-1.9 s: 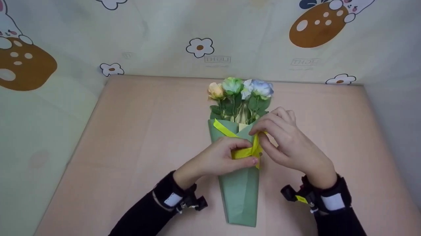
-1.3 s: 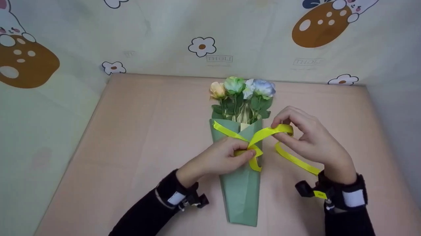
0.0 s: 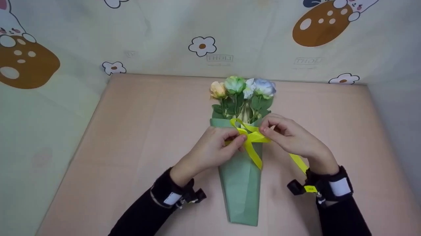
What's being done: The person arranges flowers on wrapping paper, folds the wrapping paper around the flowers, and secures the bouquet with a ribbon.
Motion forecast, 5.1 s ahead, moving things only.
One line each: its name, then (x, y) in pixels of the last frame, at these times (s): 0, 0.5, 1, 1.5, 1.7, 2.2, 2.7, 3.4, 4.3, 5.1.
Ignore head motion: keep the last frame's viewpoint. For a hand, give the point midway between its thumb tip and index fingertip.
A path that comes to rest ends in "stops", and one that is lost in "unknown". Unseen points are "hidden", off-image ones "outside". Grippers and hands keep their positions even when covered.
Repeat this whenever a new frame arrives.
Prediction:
yellow satin ribbon: (251, 137) (250, 135) (250, 135) (247, 135) (248, 136) (249, 139) (250, 137) (245, 169) (239, 167) (238, 165)
left hand: (243, 145) (244, 142) (245, 141) (238, 129) (243, 133) (240, 148) (231, 154) (204, 167) (178, 168) (212, 175)
right hand: (259, 135) (253, 134) (254, 136) (249, 141) (251, 142) (253, 140) (254, 137) (262, 164) (286, 174) (258, 174)

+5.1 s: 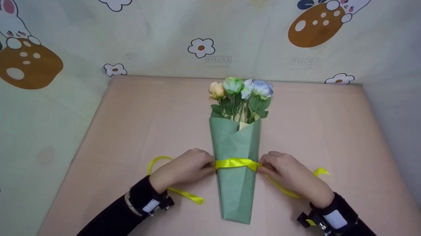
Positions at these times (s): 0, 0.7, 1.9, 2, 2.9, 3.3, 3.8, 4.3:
left hand: (212, 173) (175, 170) (211, 168) (212, 168) (201, 173) (199, 171) (202, 171) (208, 156)
right hand: (256, 172) (294, 175) (256, 171) (257, 170) (261, 171) (262, 170) (262, 170) (266, 160)

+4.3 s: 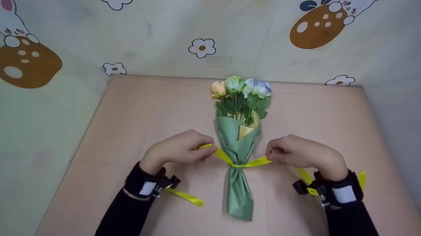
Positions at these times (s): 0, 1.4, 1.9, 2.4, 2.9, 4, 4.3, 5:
yellow satin ribbon: (237, 166) (241, 165) (241, 166) (232, 136) (240, 135) (232, 138) (226, 151) (232, 147)
left hand: (208, 157) (228, 113) (232, 122) (222, 138) (237, 131) (207, 130) (189, 160) (253, 180)
right hand: (265, 162) (291, 146) (281, 119) (234, 119) (244, 126) (259, 124) (259, 126) (256, 123)

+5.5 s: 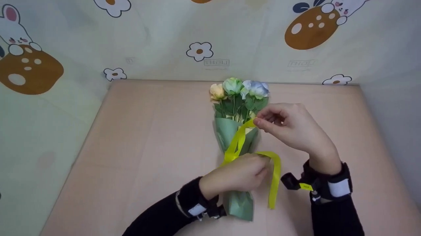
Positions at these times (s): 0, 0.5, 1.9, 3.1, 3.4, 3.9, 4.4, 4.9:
yellow satin ribbon: (232, 154) (231, 160) (227, 163) (232, 164) stops
left hand: (265, 173) (231, 146) (227, 133) (228, 146) (227, 146) (227, 146) (227, 147) (227, 152)
right hand: (253, 125) (251, 130) (247, 174) (250, 191) (239, 183) (241, 171) (249, 178) (250, 190)

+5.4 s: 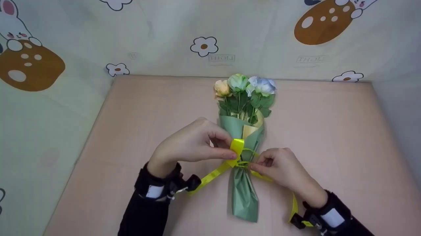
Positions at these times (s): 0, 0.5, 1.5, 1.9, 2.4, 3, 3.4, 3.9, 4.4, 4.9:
yellow satin ribbon: (236, 161) (237, 160) (244, 158) (248, 168) (248, 170) (248, 166) (246, 166) (242, 163) (240, 164) (238, 169)
left hand: (232, 159) (233, 160) (237, 167) (237, 178) (235, 180) (233, 170) (234, 162) (245, 149) (240, 155) (221, 144)
right hand: (250, 170) (252, 160) (260, 162) (255, 160) (251, 162) (252, 163) (250, 169) (250, 173) (251, 175) (263, 166)

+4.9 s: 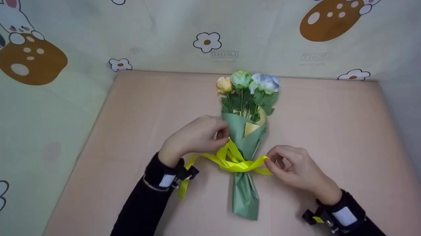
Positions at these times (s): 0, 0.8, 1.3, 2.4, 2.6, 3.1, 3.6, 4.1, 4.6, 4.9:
left hand: (222, 142) (217, 150) (226, 160) (208, 151) (200, 153) (187, 152) (186, 150) (194, 156) (198, 162) (201, 165)
right hand: (264, 165) (272, 180) (275, 178) (285, 191) (292, 192) (305, 191) (307, 186) (263, 175) (267, 171) (294, 168)

